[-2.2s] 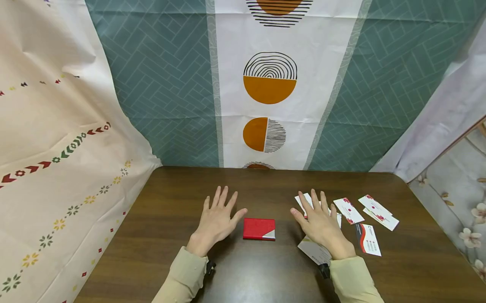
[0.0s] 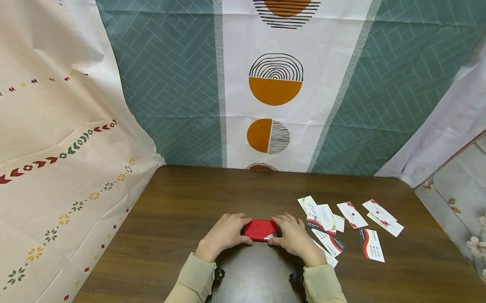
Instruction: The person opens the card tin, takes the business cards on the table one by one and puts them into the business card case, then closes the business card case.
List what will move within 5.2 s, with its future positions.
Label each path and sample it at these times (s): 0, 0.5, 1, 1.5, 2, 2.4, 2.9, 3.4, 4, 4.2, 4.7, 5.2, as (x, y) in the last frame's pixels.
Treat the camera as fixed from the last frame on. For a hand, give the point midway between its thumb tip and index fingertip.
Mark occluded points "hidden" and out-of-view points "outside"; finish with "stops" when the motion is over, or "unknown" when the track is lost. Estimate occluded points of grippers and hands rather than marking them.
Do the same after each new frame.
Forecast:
left hand: (250, 232) (249, 232) (249, 232) (249, 229) (249, 227) (249, 223) (249, 212) (249, 204) (250, 205) (250, 206) (252, 215) (250, 222)

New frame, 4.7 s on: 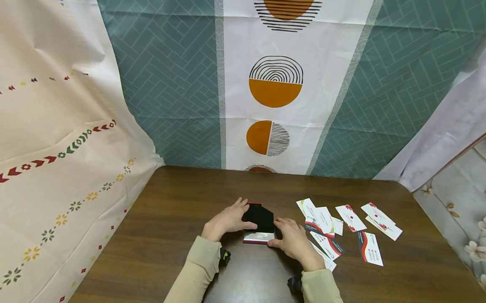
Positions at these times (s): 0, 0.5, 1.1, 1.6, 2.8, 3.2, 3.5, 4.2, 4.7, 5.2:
white card with green accent: (324, 220) (324, 220) (324, 220) (324, 220) (325, 217) (323, 214) (313, 210) (287, 208) (270, 208) (262, 212)

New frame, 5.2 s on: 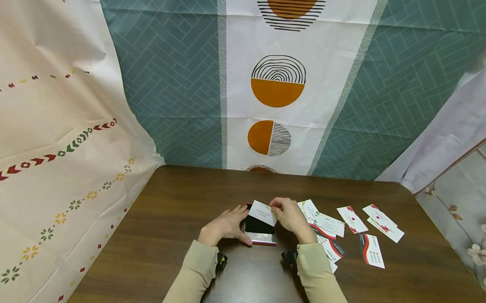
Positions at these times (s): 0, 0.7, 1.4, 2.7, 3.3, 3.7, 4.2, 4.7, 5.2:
white card with green accent: (263, 213) (260, 219) (259, 227) (259, 233) stops
right hand: (269, 209) (265, 212) (263, 221) (263, 230) (276, 222) (303, 216) (330, 224) (335, 229) (339, 226)

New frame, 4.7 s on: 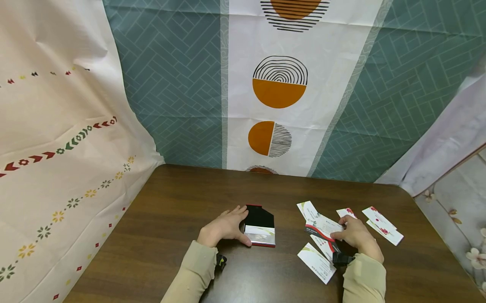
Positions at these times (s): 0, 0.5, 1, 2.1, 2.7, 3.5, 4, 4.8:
white card with gray print: (328, 226) (330, 226) (324, 218) (269, 215) (262, 218) (260, 224) (259, 229) (258, 234)
right hand: (334, 230) (339, 228) (334, 219) (276, 212) (270, 215) (265, 218) (265, 224) (264, 231)

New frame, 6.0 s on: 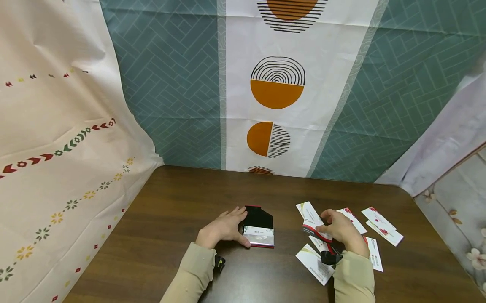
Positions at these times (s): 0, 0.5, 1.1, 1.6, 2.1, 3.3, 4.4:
card with red and navy wave: (315, 230) (316, 230) (315, 232) (308, 219) (290, 213) (261, 220) (259, 226)
right hand: (318, 224) (321, 233) (323, 229) (316, 219) (297, 211) (266, 215) (264, 222)

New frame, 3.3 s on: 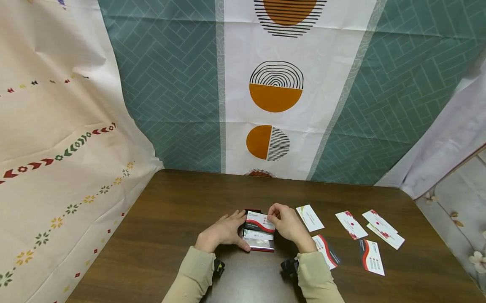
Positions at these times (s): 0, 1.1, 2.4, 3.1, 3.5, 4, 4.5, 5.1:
card with red and navy wave: (260, 223) (258, 230) (257, 238) stops
right hand: (266, 218) (264, 225) (262, 234) (289, 223) (324, 221) (348, 225) (352, 228) (352, 223)

